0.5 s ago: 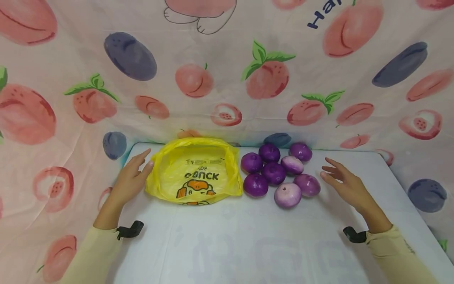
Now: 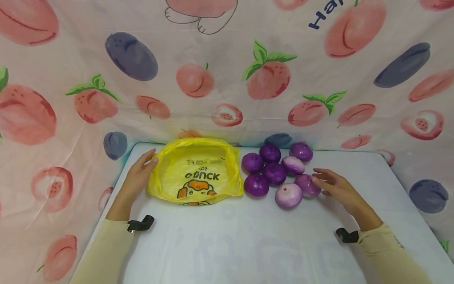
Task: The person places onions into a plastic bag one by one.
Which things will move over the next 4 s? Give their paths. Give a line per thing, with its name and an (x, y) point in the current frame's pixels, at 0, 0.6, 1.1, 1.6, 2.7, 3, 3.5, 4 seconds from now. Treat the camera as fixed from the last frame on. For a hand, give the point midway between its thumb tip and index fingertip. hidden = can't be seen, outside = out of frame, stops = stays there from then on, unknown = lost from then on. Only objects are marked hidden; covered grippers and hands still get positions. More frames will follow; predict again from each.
light purple onion: (307, 185) (307, 185) (307, 185) (314, 182) (283, 169) (268, 168) (240, 164) (219, 164)
right hand: (314, 174) (307, 180) (307, 179) (315, 175) (284, 163) (269, 162) (239, 159) (219, 158)

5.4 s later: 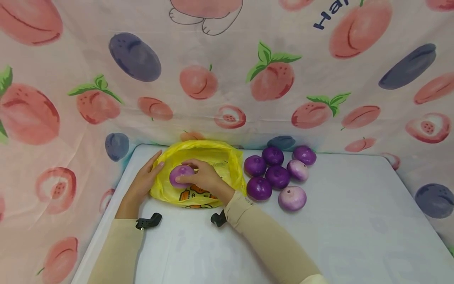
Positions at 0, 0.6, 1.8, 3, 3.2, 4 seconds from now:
light purple onion: (182, 177) (174, 184) stops
right hand: (180, 171) (172, 177) (174, 179) (230, 152) (245, 148) (292, 149)

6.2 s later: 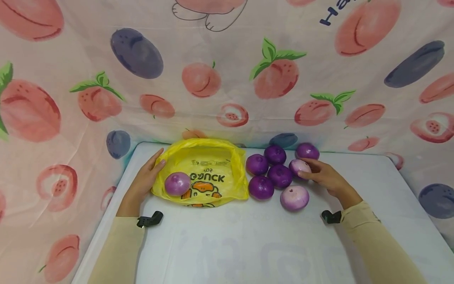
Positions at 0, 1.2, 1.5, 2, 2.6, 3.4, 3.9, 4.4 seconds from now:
pale purple-white onion: (300, 169) (298, 164) (292, 161) (276, 159) (257, 156) (231, 152) (221, 154) (208, 160)
right hand: (300, 165) (297, 161) (292, 158) (276, 156) (256, 153) (230, 149) (219, 151) (206, 157)

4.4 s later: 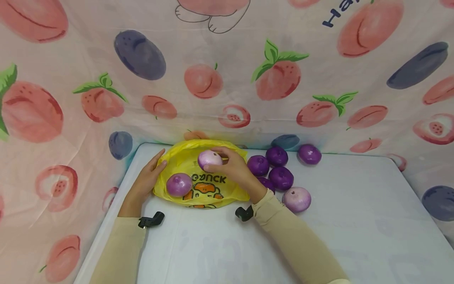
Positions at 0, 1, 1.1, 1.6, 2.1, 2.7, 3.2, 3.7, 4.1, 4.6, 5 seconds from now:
pale purple-white onion: (210, 161) (193, 164) (192, 165) (188, 165) (183, 167) stops
right hand: (208, 158) (193, 161) (192, 162) (188, 161) (183, 164) (185, 163) (188, 160) (203, 154) (253, 140) (298, 143) (310, 146)

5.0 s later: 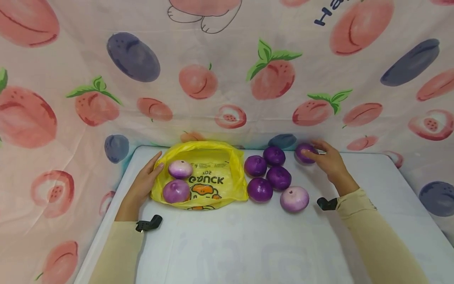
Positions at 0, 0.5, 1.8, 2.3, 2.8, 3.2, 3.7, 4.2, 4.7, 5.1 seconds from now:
deep purple onion: (306, 154) (306, 153) (306, 153) (308, 153) (306, 152) (294, 150) (271, 154) (249, 157) (228, 161) (213, 164)
right hand: (307, 145) (311, 148) (308, 152) (310, 150) (309, 150) (297, 149) (273, 150) (250, 155) (229, 158) (214, 161)

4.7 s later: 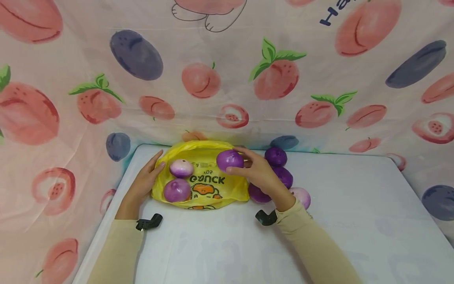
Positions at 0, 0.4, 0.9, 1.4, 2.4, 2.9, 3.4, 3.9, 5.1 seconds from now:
deep purple onion: (230, 161) (215, 163) (199, 168) (185, 169) (181, 168) (182, 169) stops
right hand: (231, 158) (215, 161) (199, 164) (185, 166) (182, 164) (182, 165) (181, 166) (181, 167) (183, 164)

